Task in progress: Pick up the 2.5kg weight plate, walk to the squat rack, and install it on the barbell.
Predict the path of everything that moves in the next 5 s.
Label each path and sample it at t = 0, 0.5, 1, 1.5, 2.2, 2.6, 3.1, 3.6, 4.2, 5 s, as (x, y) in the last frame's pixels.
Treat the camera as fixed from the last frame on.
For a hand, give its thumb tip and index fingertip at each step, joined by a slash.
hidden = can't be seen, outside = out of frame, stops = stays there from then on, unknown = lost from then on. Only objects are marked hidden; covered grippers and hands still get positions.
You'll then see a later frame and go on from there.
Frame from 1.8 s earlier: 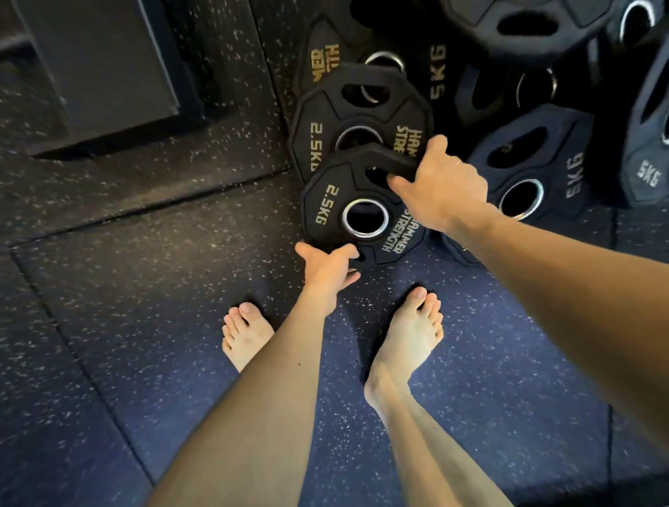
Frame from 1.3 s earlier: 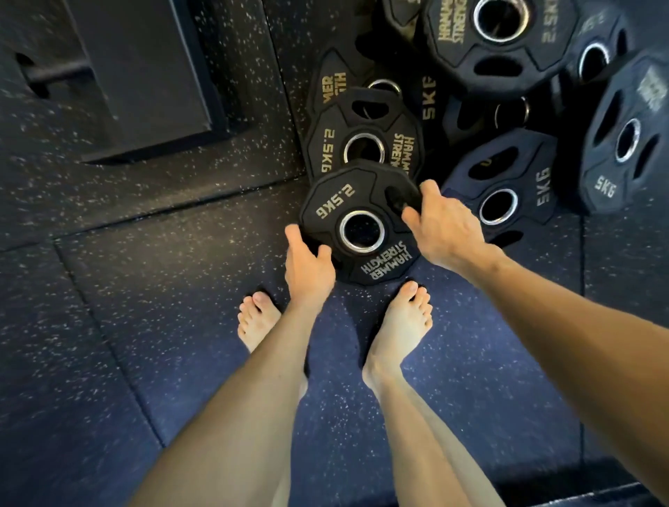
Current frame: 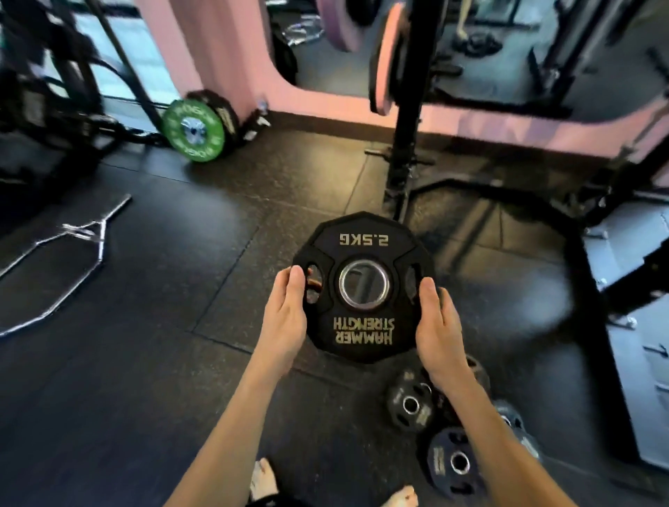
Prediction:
black 2.5kg weight plate: (364, 284) (133, 209) (75, 114) (87, 53) outside outside outside outside outside outside
left hand: (296, 267)/(316, 271) (22, 194)/(64, 211) outside/(22, 114) (31, 34)/(47, 48) outside outside outside outside outside outside
right hand: (424, 281)/(404, 290) (165, 189)/(190, 194) (104, 93)/(111, 103) (110, 37)/(120, 57) outside outside outside outside outside outside

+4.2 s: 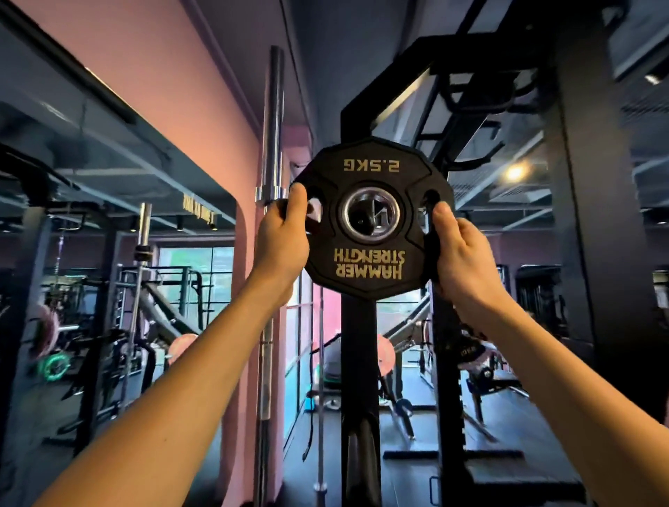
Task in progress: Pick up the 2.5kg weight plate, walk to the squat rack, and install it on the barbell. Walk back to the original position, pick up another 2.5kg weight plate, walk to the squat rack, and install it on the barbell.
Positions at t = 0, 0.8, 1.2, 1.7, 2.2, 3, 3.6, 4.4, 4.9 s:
black 2.5kg weight plate: (370, 215) (359, 242) (359, 247) (358, 246) (359, 246) hidden hidden hidden hidden
left hand: (297, 181)/(318, 203) (319, 221)/(327, 236) (326, 229)/(335, 245) (324, 248)/(326, 252) (326, 337)/(326, 344) outside unknown
right hand: (439, 199)/(425, 240) (400, 230)/(397, 254) (397, 237)/(393, 261) (390, 248)/(394, 263) (406, 346)/(406, 355) outside unknown

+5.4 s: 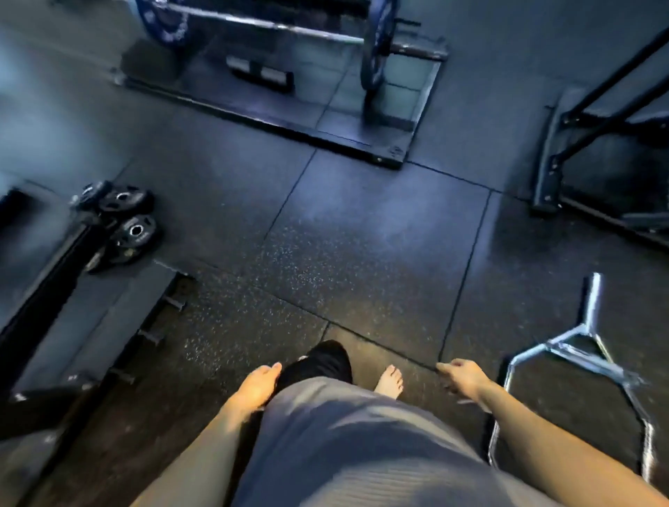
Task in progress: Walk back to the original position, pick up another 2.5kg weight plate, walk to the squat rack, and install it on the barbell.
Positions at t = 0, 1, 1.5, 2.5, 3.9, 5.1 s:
black 2.5kg weight plate: (136, 231) (136, 231) (136, 231) (130, 242) outside outside
left hand: (277, 364)/(282, 382) (188, 186)/(197, 195) (112, 170)/(125, 177) (103, 247)/(104, 254) outside outside
right hand: (438, 366)/(442, 376) (251, 120)/(255, 116) (140, 104)/(146, 102) (127, 223)/(137, 223) outside outside

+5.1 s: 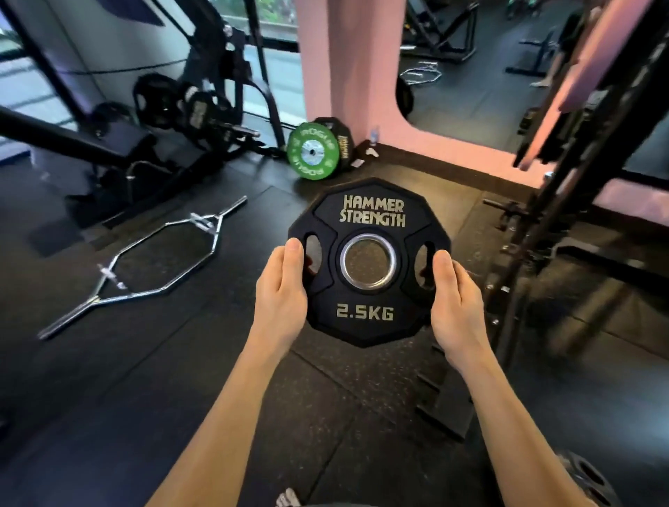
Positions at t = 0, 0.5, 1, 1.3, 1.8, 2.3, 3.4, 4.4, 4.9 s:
black 2.5kg weight plate: (368, 261) (168, 199) (181, 122) (203, 85) (248, 56) (295, 27) outside outside outside
left hand: (283, 242)/(303, 267) (114, 195)/(143, 221) (144, 117)/(161, 134) (177, 86)/(186, 97) (233, 51)/(235, 60) (282, 26)/(285, 35) outside/(416, 1) outside outside
right hand: (428, 252)/(402, 258) (238, 188)/(233, 202) (225, 113)/(224, 136) (240, 87)/(238, 105) (277, 62)/(272, 73) (314, 30)/(312, 42) outside/(416, 6) outside outside

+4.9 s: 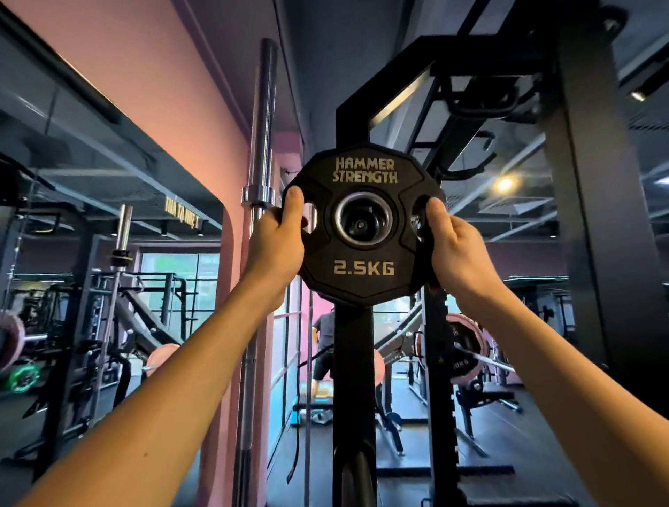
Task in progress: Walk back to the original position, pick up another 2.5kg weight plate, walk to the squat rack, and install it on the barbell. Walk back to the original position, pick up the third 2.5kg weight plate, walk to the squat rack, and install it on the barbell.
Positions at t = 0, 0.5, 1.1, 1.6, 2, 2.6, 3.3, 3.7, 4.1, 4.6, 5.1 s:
black 2.5kg weight plate: (364, 221) (357, 240) (355, 250) (355, 240) (355, 240) hidden hidden hidden hidden hidden hidden
left hand: (293, 187)/(309, 219) (314, 205)/(314, 226) (320, 223)/(322, 241) (302, 304)/(302, 314) outside unknown
right hand: (433, 198)/(421, 242) (402, 216)/(391, 245) (397, 227)/(391, 254) (399, 304)/(389, 325) outside unknown

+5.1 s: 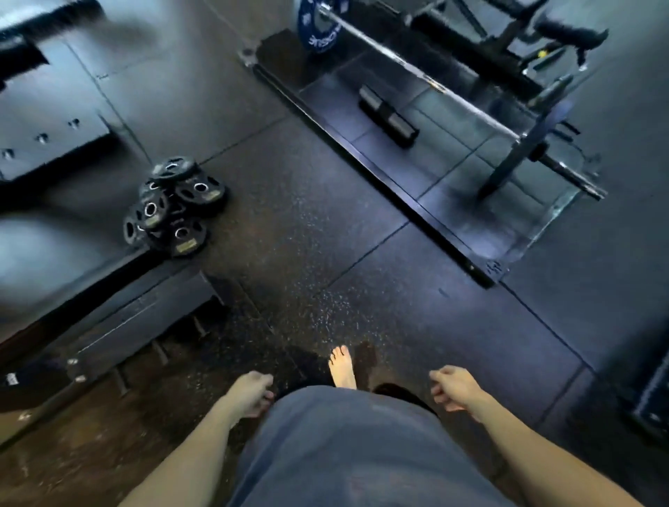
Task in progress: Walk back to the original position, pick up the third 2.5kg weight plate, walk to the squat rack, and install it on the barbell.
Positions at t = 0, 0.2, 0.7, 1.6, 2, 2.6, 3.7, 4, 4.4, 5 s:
black 2.5kg weight plate: (151, 209) (151, 209) (151, 209) (151, 209) (145, 212) (149, 212) outside outside (36, 91) (327, 294)
left hand: (271, 349)/(273, 359) (254, 290)/(257, 300) (214, 214)/(219, 219) (82, 188)/(89, 192) (121, 214)/(119, 220) (128, 215)/(129, 217) outside outside (97, 58)/(88, 70) (451, 257)/(415, 272)
right hand: (430, 368)/(433, 376) (393, 278)/(398, 283) (297, 137)/(301, 138) (125, 147)/(131, 147) (148, 198)/(162, 200) (150, 193)/(151, 193) outside outside outside (223, 283)/(260, 290)

